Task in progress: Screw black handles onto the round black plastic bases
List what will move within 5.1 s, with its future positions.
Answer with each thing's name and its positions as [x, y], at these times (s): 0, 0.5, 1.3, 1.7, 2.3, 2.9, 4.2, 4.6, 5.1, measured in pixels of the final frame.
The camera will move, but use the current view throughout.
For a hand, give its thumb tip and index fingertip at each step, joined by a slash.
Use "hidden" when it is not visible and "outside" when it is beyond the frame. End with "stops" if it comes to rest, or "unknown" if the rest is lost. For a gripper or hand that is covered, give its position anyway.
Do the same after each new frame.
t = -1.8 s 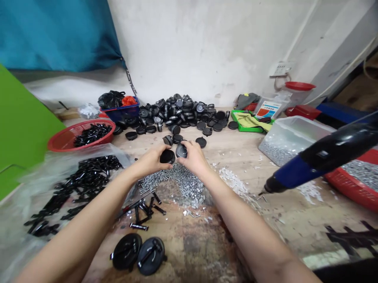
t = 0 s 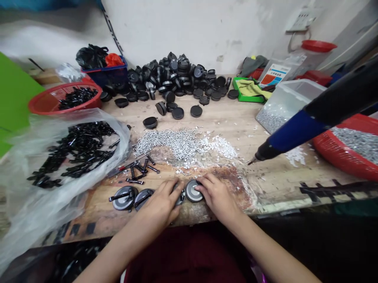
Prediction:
round black plastic base: [194, 190] [196, 190] [194, 190] [194, 190] [194, 190] [194, 190] [201, 190] [199, 190] [203, 192]
black handle: hidden hidden [167, 159] [169, 168] [172, 174] [181, 181] [204, 187] [202, 188] [198, 187]
left hand: [177, 204]/[186, 184] [151, 162]/[160, 160] [169, 158]/[168, 155] [171, 170]/[169, 163] [171, 180]/[169, 175] [183, 186]/[182, 180] [202, 195]/[204, 192] [195, 196]/[202, 192] [196, 193]/[200, 185]
right hand: [199, 186]/[194, 183] [196, 180]/[192, 175] [201, 154]/[199, 156] [181, 166]/[184, 164] [173, 174]/[175, 170] [204, 179]/[194, 173] [205, 191]/[201, 185] [203, 192]/[201, 186] [209, 195]/[210, 178]

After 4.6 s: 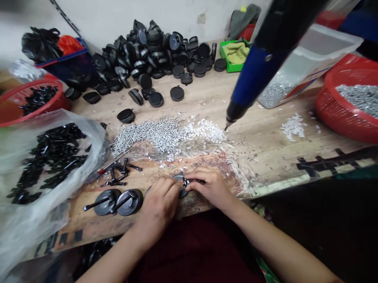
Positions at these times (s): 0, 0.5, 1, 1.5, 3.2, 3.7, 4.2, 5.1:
round black plastic base: [181, 186] [181, 189] [174, 199] [173, 202] [175, 179] [177, 178] [179, 178] [158, 188]
black handle: [184, 182] [176, 184] hidden hidden [176, 180] [179, 181] [181, 182] [163, 193]
left hand: [177, 192]/[184, 187] [175, 189]/[180, 181] [169, 195]/[170, 187] [165, 199]/[168, 191] [157, 157]/[163, 157] [161, 153]/[160, 156] [161, 154]/[159, 156] [149, 184]/[152, 182]
right hand: [185, 187]/[182, 180] [187, 192]/[187, 173] [163, 218]/[169, 182] [161, 223]/[164, 186] [181, 179]/[179, 166] [184, 178]/[182, 164] [185, 179]/[183, 165] [166, 186]/[163, 170]

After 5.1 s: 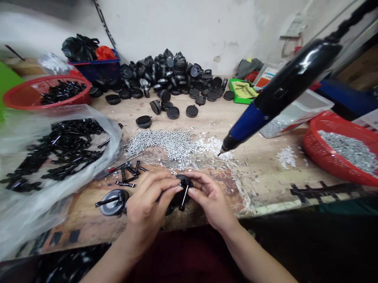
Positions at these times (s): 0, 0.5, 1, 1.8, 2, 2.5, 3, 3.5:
round black plastic base: [180, 191] [185, 195] [187, 200] [185, 197] [181, 194] [183, 195] [137, 172] [136, 171]
black handle: [184, 197] [187, 204] [191, 208] [191, 201] [187, 200] [188, 195] [128, 165] [128, 165]
left hand: [175, 186]/[179, 184] [177, 190]/[180, 187] [180, 196]/[184, 193] [177, 202]/[189, 188] [176, 200]/[180, 188] [185, 210]/[186, 181] [136, 167]/[144, 165] [133, 168]/[140, 166]
right hand: [187, 191]/[186, 175] [193, 193]/[187, 178] [194, 195]/[183, 184] [192, 193]/[189, 179] [190, 192]/[187, 178] [190, 190]/[188, 175] [163, 146]/[160, 148] [159, 137]/[158, 141]

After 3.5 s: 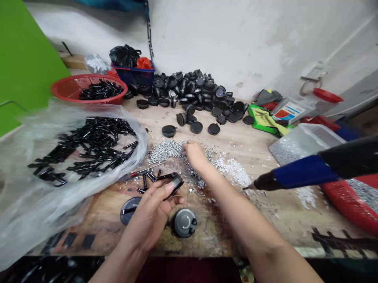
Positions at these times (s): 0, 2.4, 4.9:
round black plastic base: [173, 186] [206, 219] [211, 229]
black handle: [166, 177] [204, 208] [212, 216]
blue and black electric screwdriver: [328, 167] hidden outside
left hand: [173, 182]/[175, 179] [220, 214]/[215, 212] [231, 232]/[221, 225]

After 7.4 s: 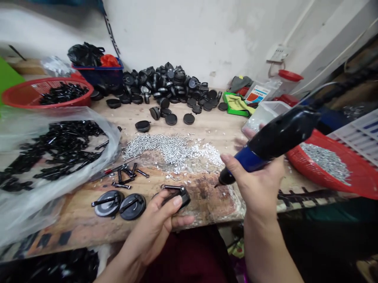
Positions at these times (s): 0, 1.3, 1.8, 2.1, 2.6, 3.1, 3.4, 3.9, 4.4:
round black plastic base: [179, 200] [170, 196] [168, 196] [169, 195] [170, 196] [169, 197] [173, 196] [181, 190] hidden
black handle: [172, 187] [166, 185] [166, 184] [167, 184] [168, 186] [168, 187] [171, 187] [181, 182] hidden
blue and black electric screwdriver: [272, 141] hidden hidden hidden [270, 221] [272, 222] [281, 220] [318, 206] [307, 154]
left hand: [184, 198]/[181, 193] [182, 195]/[176, 190] [182, 196]/[175, 190] [182, 192]/[177, 188] [184, 195]/[178, 190] [184, 197]/[175, 190] [189, 196]/[177, 189] [196, 193]/[186, 184] [185, 183]/[188, 172]

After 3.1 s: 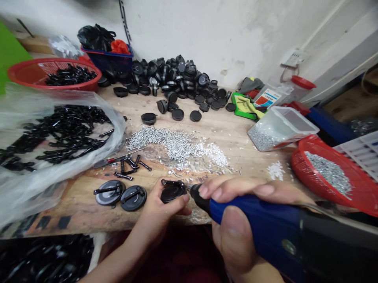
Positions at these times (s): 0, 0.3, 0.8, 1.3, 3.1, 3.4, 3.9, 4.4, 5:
round black plastic base: [173, 193] [177, 192] [186, 187] hidden [183, 196] [190, 212] [190, 215] [188, 214] [177, 209]
black handle: [172, 183] [176, 183] [187, 179] hidden [182, 181] [195, 199] [194, 202] [191, 202] [181, 196]
blue and black electric screwdriver: [298, 234] [303, 233] [309, 218] [297, 159] [300, 123] stops
left hand: [189, 194]/[179, 186] [193, 194]/[182, 185] [201, 192]/[191, 181] [188, 180]/[191, 169] [187, 194]/[186, 188] [196, 210]/[195, 200] [195, 214]/[194, 203] [193, 213]/[193, 207] [184, 210]/[186, 200]
right hand: [229, 201]/[266, 196] [247, 208]/[282, 191] [277, 195]/[304, 172] [262, 175]/[285, 165] [222, 183]/[219, 173] [180, 191]/[178, 194] [179, 195]/[177, 197] [175, 194]/[172, 194] [167, 189]/[163, 191]

